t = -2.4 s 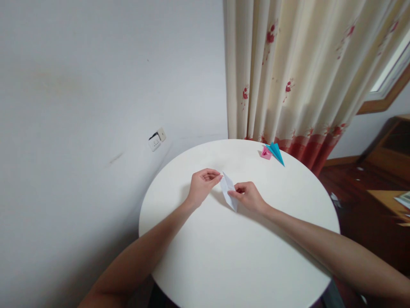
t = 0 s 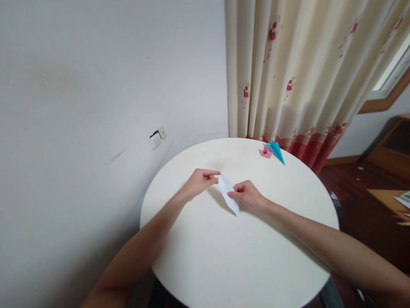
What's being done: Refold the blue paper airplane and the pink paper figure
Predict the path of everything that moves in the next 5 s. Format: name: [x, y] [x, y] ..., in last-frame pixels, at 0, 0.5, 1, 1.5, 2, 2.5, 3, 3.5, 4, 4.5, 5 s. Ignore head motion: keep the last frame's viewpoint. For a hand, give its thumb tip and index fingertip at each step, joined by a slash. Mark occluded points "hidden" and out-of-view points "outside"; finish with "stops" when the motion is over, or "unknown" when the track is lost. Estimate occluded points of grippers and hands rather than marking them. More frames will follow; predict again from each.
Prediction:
white origami paper crane: [228, 193] [228, 194] [229, 194] [228, 193] [228, 193] [227, 193] [227, 194] [227, 193] [226, 193] [232, 184] [230, 183]
left hand: [222, 181]/[222, 174] [224, 183]/[223, 180] [222, 182]/[222, 180] [222, 180]/[221, 181] [223, 179]/[223, 179] [218, 170]/[222, 179] [223, 178]/[221, 182] [225, 177]/[222, 181] [225, 176]/[222, 181] [232, 183]/[230, 188] [231, 183]/[229, 189]
right hand: [228, 194]/[233, 199] [228, 194]/[234, 199] [228, 194]/[234, 200] [228, 194]/[234, 200] [228, 194]/[234, 200] [228, 194]/[233, 199] [227, 195]/[232, 200] [226, 194]/[233, 201] [226, 194]/[233, 200] [231, 184]/[234, 190] [231, 183]/[235, 189]

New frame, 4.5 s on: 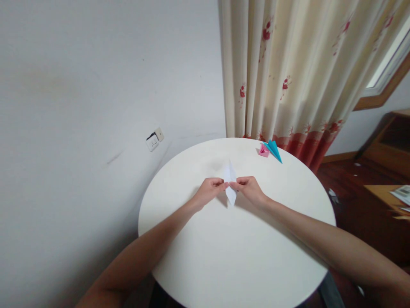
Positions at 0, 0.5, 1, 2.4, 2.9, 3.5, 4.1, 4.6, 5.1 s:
white origami paper crane: [231, 184] [229, 183] [228, 183] [226, 181] [233, 176] [230, 181] [230, 174] [228, 174] [231, 177]
left hand: [230, 182]/[229, 188] [230, 182]/[227, 189] [230, 184]/[227, 189] [225, 177]/[225, 186] [226, 179]/[225, 175] [229, 184]/[226, 176] [231, 186]/[227, 177] [230, 185]/[227, 176] [229, 187]/[231, 182]
right hand: [230, 183]/[232, 190] [230, 182]/[234, 188] [230, 182]/[233, 188] [229, 183]/[230, 187] [236, 174]/[238, 176] [236, 178]/[234, 178] [232, 184]/[233, 174] [231, 184]/[232, 172] [237, 176]/[238, 178]

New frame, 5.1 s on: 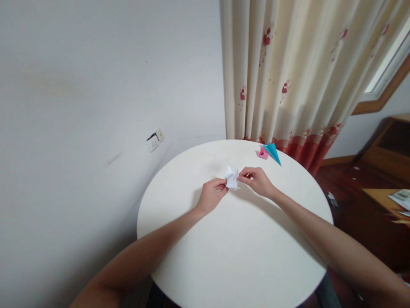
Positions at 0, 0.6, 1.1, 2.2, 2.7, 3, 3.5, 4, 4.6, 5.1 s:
white origami paper crane: [231, 179] [231, 190] [232, 195] [229, 191] [227, 189] [228, 189] [229, 189] [231, 182] [253, 155] [253, 154]
left hand: [229, 188]/[231, 183] [235, 197]/[233, 184] [233, 200]/[232, 191] [230, 198]/[230, 193] [230, 194]/[228, 194] unknown
right hand: [237, 177]/[238, 180] [236, 178]/[237, 182] [236, 183]/[236, 185] [232, 199]/[230, 191] [231, 195]/[232, 194] [231, 194]/[232, 194] [231, 191]/[235, 193] [239, 177]/[239, 176] unknown

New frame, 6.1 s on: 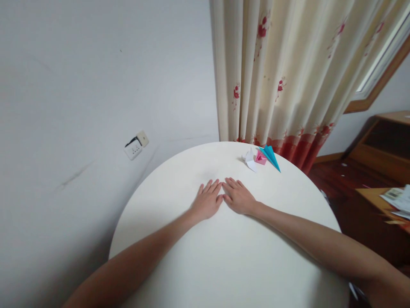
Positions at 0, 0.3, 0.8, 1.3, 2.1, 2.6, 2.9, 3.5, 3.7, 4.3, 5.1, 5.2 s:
white origami paper crane: [249, 159] [249, 159] [249, 159] [222, 196] [225, 207] [226, 222] [227, 223] [225, 224] [224, 225] [225, 214] [229, 202] [229, 203]
left hand: [221, 196]/[223, 184] [221, 197]/[224, 187] [219, 195]/[224, 199] [222, 188]/[223, 183] [232, 209]/[228, 219] [219, 196]/[220, 192] [219, 197]/[220, 194] [216, 193]/[214, 196] [218, 195]/[214, 193] [215, 191]/[219, 195] [227, 201]/[226, 207] [227, 201]/[227, 206]
right hand: [224, 196]/[222, 184] [237, 175]/[235, 165] [249, 154]/[249, 154] [227, 183]/[228, 187] [226, 197]/[226, 201] [221, 217]/[226, 222] [221, 217]/[227, 221] [218, 218]/[225, 222] [217, 219]/[223, 221] [220, 209]/[224, 210] [227, 198]/[225, 201] [227, 198]/[225, 204]

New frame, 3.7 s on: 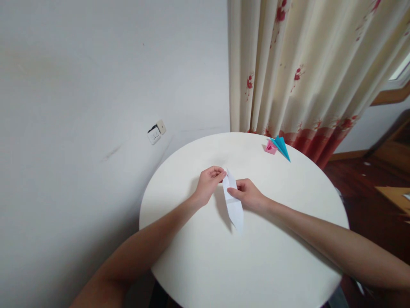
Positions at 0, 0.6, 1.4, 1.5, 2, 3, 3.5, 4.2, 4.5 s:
white origami paper crane: [233, 199] [234, 191] [238, 181] [238, 182] [235, 183] stops
left hand: [228, 173]/[225, 172] [226, 169]/[229, 174] [236, 178]/[235, 184] [236, 178]/[236, 183] [236, 178]/[236, 181] [232, 178]/[227, 180] [231, 176]/[226, 177] [235, 179]/[230, 175] [232, 176]/[229, 169]
right hand: [227, 191]/[231, 196] [230, 184]/[233, 188] [236, 175]/[234, 180] [236, 175]/[234, 182] [234, 177]/[233, 178] [233, 177]/[234, 178] [231, 184]/[234, 179] [234, 177]/[236, 181] [235, 177]/[235, 181]

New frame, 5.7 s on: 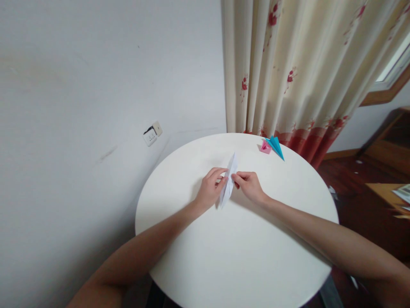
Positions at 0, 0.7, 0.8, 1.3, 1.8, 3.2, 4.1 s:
left hand: [228, 178]/[229, 169] [229, 178]/[226, 173] [228, 177]/[226, 172] [224, 174]/[221, 165] [229, 181]/[225, 177] [225, 185]/[231, 177] [230, 181]/[228, 181]
right hand: [232, 175]/[238, 187] [232, 175]/[238, 186] [233, 174]/[238, 186] [233, 173]/[237, 184] [234, 180]/[234, 186] [230, 186]/[232, 187] [232, 184]/[230, 177]

